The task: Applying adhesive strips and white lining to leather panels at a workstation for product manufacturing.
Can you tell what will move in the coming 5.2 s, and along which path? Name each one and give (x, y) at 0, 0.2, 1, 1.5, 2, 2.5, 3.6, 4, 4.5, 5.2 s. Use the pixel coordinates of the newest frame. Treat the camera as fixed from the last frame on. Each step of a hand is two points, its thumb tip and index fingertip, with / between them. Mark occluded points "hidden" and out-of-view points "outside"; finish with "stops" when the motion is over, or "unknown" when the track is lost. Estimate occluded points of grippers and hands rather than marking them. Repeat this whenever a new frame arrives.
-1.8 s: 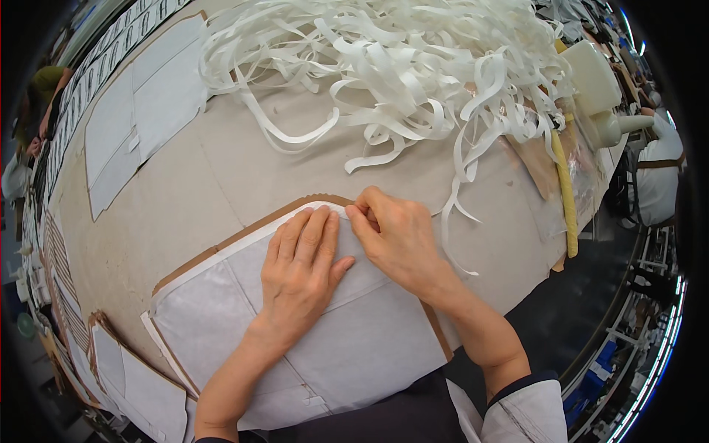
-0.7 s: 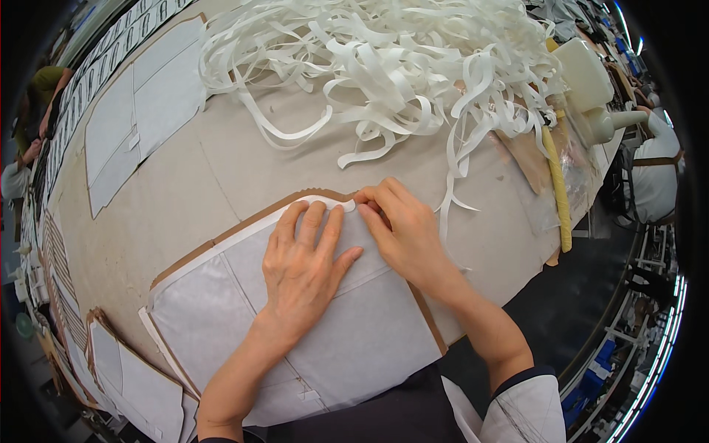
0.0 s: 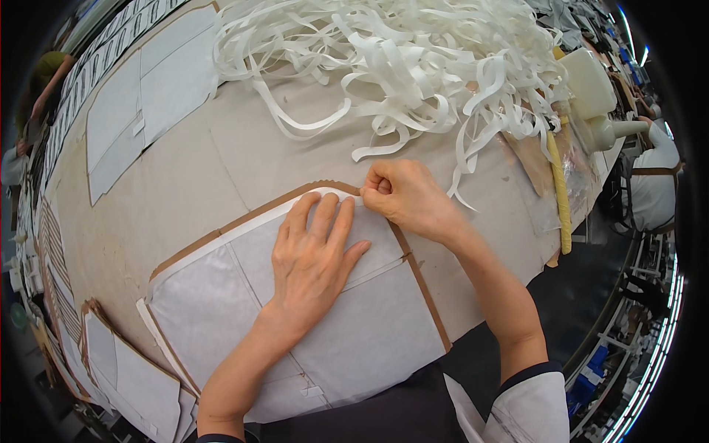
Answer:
white-lined brown leather panel: (299, 308) (300, 308) (302, 304) (291, 310) (297, 310) (298, 311) (290, 311) (283, 313) stops
white adhesive strip: (227, 237) (228, 237) (229, 231) (249, 221) (255, 220) (256, 229) (256, 229) (244, 231) (244, 228) (233, 230)
left hand: (359, 245)/(350, 203) (360, 244)/(353, 201) (357, 236)/(362, 202) (163, 301)/(146, 282) (186, 273)/(184, 273) (160, 278)/(159, 282) (165, 275)/(163, 282) (162, 296)/(160, 296) (160, 297)/(163, 301) (175, 323)/(159, 312)
right hand: (369, 190)/(377, 194) (370, 191)/(380, 194) (393, 228)/(375, 198) (343, 227)/(327, 217) (256, 249)/(231, 238) (261, 254)/(239, 239) (230, 278)/(199, 258) (194, 290)/(168, 274) (195, 290)/(166, 275) (194, 306)/(163, 296)

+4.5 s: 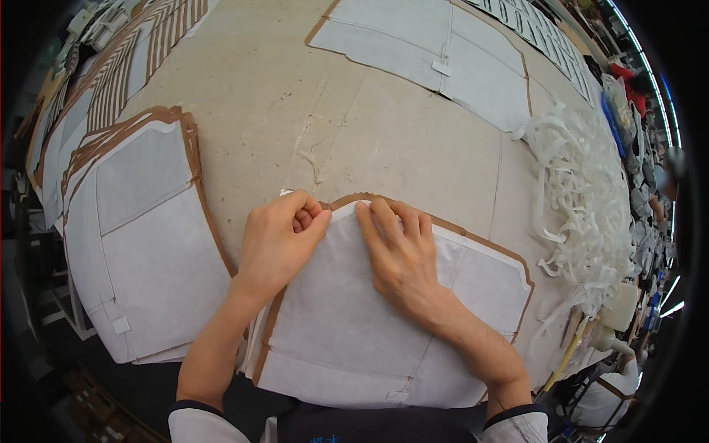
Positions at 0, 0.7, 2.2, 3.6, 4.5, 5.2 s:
white-lined brown leather panel: (388, 308) (391, 310) (393, 305) (110, 418) (125, 233) (125, 233)
white-lined brown leather panel: (438, 50) (438, 50) (438, 50) hidden (432, 37) (483, 214)
white adhesive strip: (449, 235) (442, 233) (448, 228) hidden (108, 157) (108, 157)
left hand: (326, 214)/(317, 217) (310, 250)/(317, 229) (290, 252)/(290, 241) unknown
right hand: (375, 243)/(369, 206) (356, 254)/(339, 219) (413, 264)/(427, 233) unknown

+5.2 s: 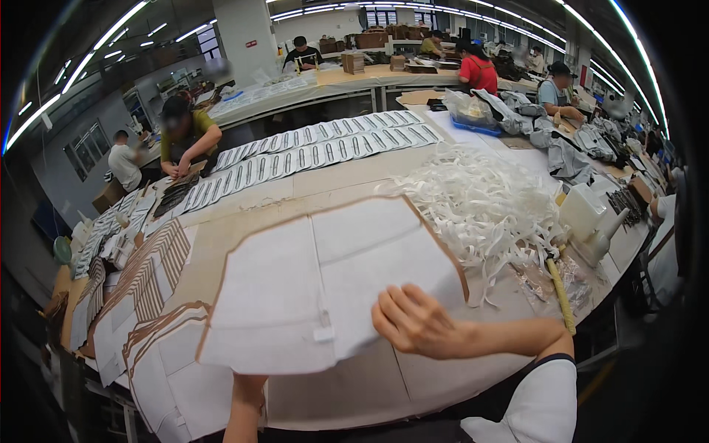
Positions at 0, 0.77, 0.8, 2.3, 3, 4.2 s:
white-lined brown leather panel: (327, 282) (367, 353) stops
white adhesive strip: hidden hidden hidden (417, 242) (366, 324) (357, 321)
left hand: (260, 339)/(269, 324) (355, 310)/(356, 302) (377, 308)/(378, 302) (409, 222)/(416, 239) (300, 332)/(303, 334) (347, 320)/(349, 325)
right hand: (390, 317)/(381, 306) (473, 330)/(471, 325) (476, 322)/(475, 317) (508, 248)/(511, 224) (409, 314)/(403, 318) (366, 318)/(368, 322)

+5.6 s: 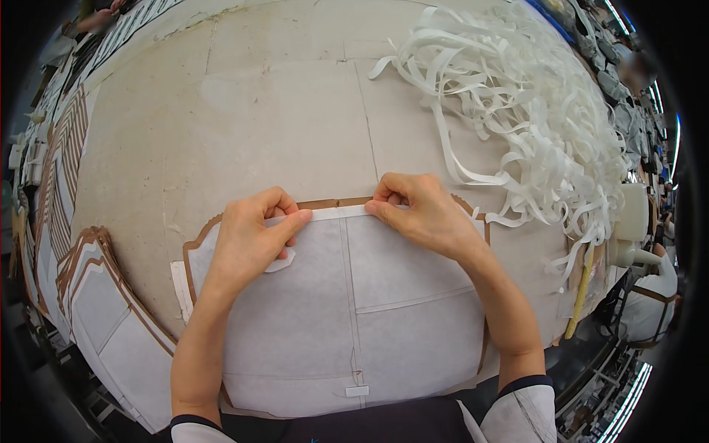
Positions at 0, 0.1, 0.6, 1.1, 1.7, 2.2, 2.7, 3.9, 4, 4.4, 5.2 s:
left hand: (308, 212)/(295, 224) (308, 211)/(295, 223) (305, 213)/(294, 223) (307, 212)/(294, 224) (345, 258)/(348, 225) (338, 265)/(342, 230) (342, 261)/(349, 218) (426, 253)/(440, 212) (427, 251)/(442, 211) (432, 245)/(449, 211) (446, 248)/(463, 215)
right hand: (370, 206)/(384, 206) (370, 205)/(384, 205) (370, 206)/(383, 205) (369, 208)/(384, 206) (374, 210)/(387, 206) (449, 212)/(453, 224) (444, 202)/(449, 213) (470, 216)/(469, 225) stops

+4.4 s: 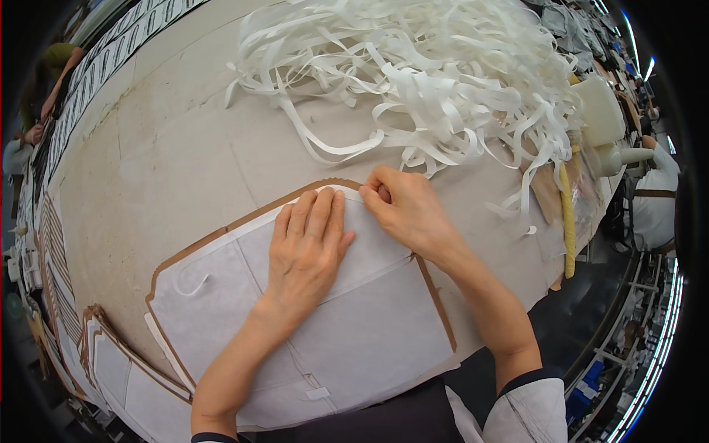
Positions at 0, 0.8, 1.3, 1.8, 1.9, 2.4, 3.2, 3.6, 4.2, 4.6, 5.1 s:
left hand: (344, 234)/(339, 196) (359, 232)/(356, 194) (369, 231)/(371, 196) (366, 231)/(371, 202) (357, 262)/(358, 233) (193, 254)/(188, 252) (189, 259)/(190, 261) (186, 264)/(185, 269) (186, 265)/(183, 271) (187, 265)/(183, 270) (165, 279)/(168, 283)
right hand: (367, 189)/(376, 196) (371, 189)/(382, 195) (402, 210)/(402, 204) (393, 207)/(380, 194) (398, 210)/(383, 196) (262, 241)/(246, 238) (277, 254)/(248, 240) (272, 256)/(241, 238) (270, 257)/(242, 236) (238, 268)/(216, 248) (217, 278)/(194, 259)

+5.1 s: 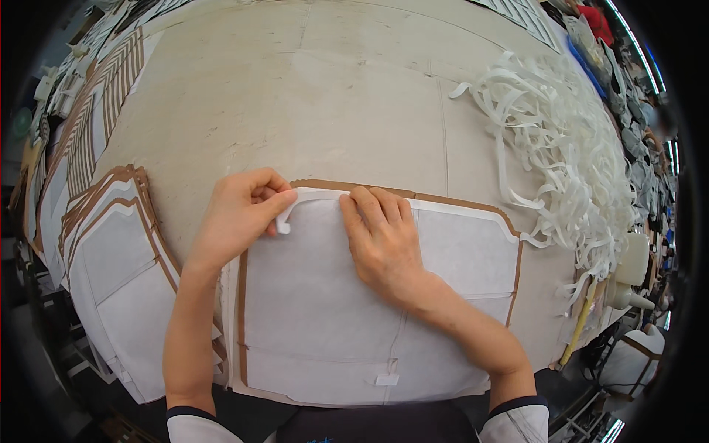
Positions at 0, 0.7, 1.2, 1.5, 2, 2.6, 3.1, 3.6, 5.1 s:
white-lined brown leather panel: (379, 293) (379, 293) (379, 293) (379, 293) (379, 293) (379, 293) (378, 293) (379, 297) (350, 295)
white adhesive strip: (408, 203) (412, 203) (411, 204) (412, 204) (406, 203) (405, 202) (408, 202) (410, 202) (386, 201)
left hand: (293, 197)/(287, 202) (314, 200)/(303, 190) (286, 194)/(279, 200) (286, 192)/(278, 200) (290, 197)/(282, 203) (271, 206)/(271, 211) (282, 210)/(277, 188) (277, 200)/(273, 196) (262, 213)/(261, 221)
right hand: (357, 230)/(352, 199) (357, 229)/(354, 200) (355, 232)/(351, 201) (355, 232)/(347, 198) (325, 225)/(305, 190) (323, 226)/(306, 192) (324, 223)/(306, 191) (320, 224)/(304, 192) (309, 233)/(292, 201)

